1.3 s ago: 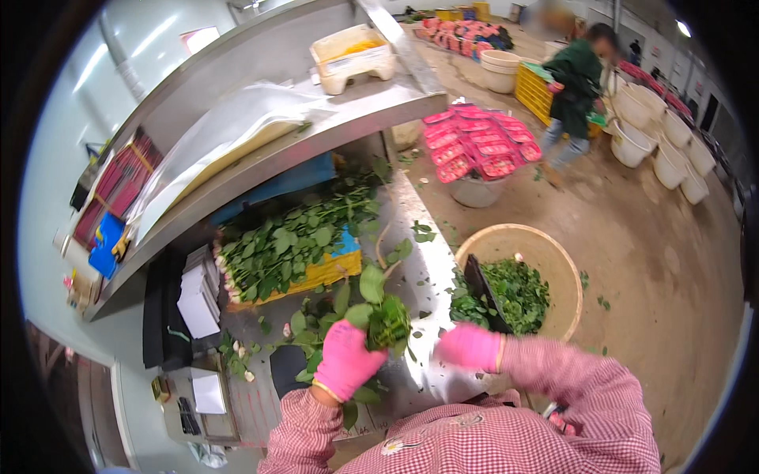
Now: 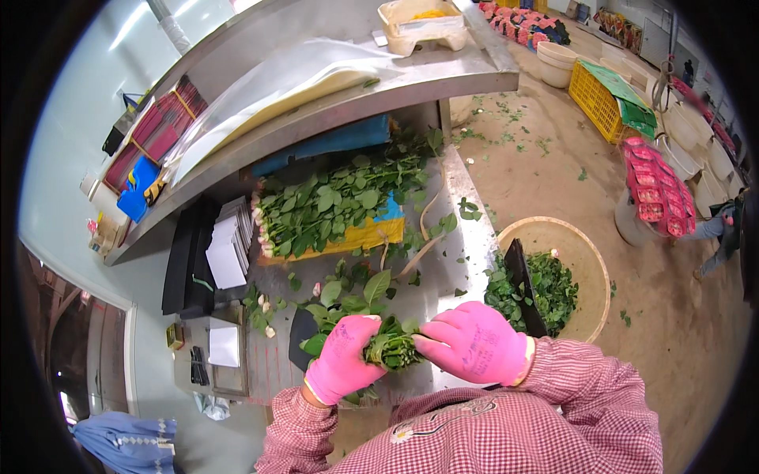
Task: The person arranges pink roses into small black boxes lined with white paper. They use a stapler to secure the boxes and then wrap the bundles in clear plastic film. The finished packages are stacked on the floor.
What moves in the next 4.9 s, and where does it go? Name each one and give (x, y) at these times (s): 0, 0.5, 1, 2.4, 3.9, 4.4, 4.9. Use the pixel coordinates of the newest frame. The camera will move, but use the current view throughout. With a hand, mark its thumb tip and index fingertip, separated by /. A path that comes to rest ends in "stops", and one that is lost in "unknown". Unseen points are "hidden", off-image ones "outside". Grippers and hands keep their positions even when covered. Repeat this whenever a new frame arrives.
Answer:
pink rose bouquet in black box: (346, 334) (423, 309) (423, 263) (349, 214) outside (622, 462) (669, 426)
clear plastic sleeve: (285, 89) (285, 89) (290, 86) (259, 54) outside (642, 455) (686, 411)
left hand: (388, 361)/(383, 323) (370, 223)/(352, 182) (230, 140)/(235, 134) (221, 84)/(216, 77) outside (610, 472)/(617, 462) (670, 425)/(679, 406)
right hand: (435, 354)/(417, 341) (465, 288)/(460, 281) (404, 271)/(449, 262) (257, 141)/(278, 111) outside (660, 459)/(662, 459) (685, 445)/(689, 439)

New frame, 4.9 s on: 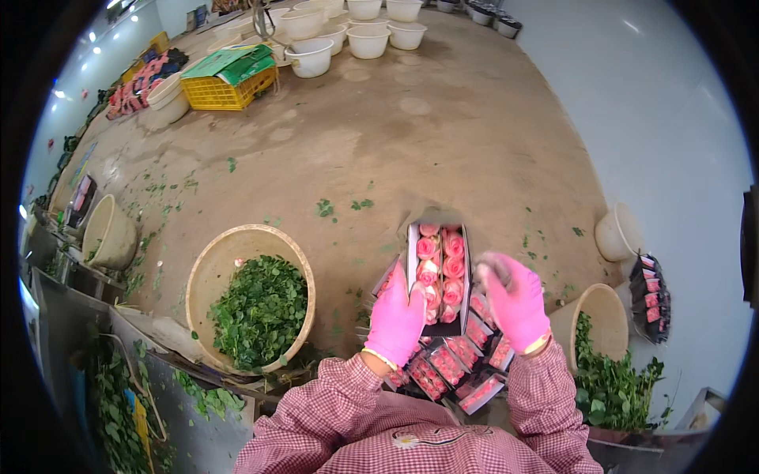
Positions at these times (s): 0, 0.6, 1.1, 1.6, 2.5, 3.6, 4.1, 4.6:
pink rose bouquet in black box: (438, 273) (491, 200) (466, 190) (439, 195) (428, 258) (406, 263) (406, 263) (418, 285)
clear plastic sleeve: (436, 237) (467, 201) (446, 198) (422, 207) (421, 263) (403, 276) (403, 276) (416, 288)
wrapped black box of pink roses: (385, 282) (400, 282) (382, 297) (371, 323) (395, 300) (363, 305) (363, 305) (390, 325)
left hand: (419, 287)/(406, 258) (384, 288)/(366, 269) (352, 313)/(357, 304) (355, 315)/(357, 308) (381, 303)/(380, 305) (368, 339)/(369, 338) (348, 348)/(340, 343) (385, 313)/(375, 307)
right hand: (483, 270)/(488, 249) (546, 193)/(545, 187) (516, 171)/(519, 171) (473, 176)/(483, 180) (440, 265)/(447, 263) (444, 305)/(444, 303) (441, 299)/(445, 295) (423, 257)/(426, 252)

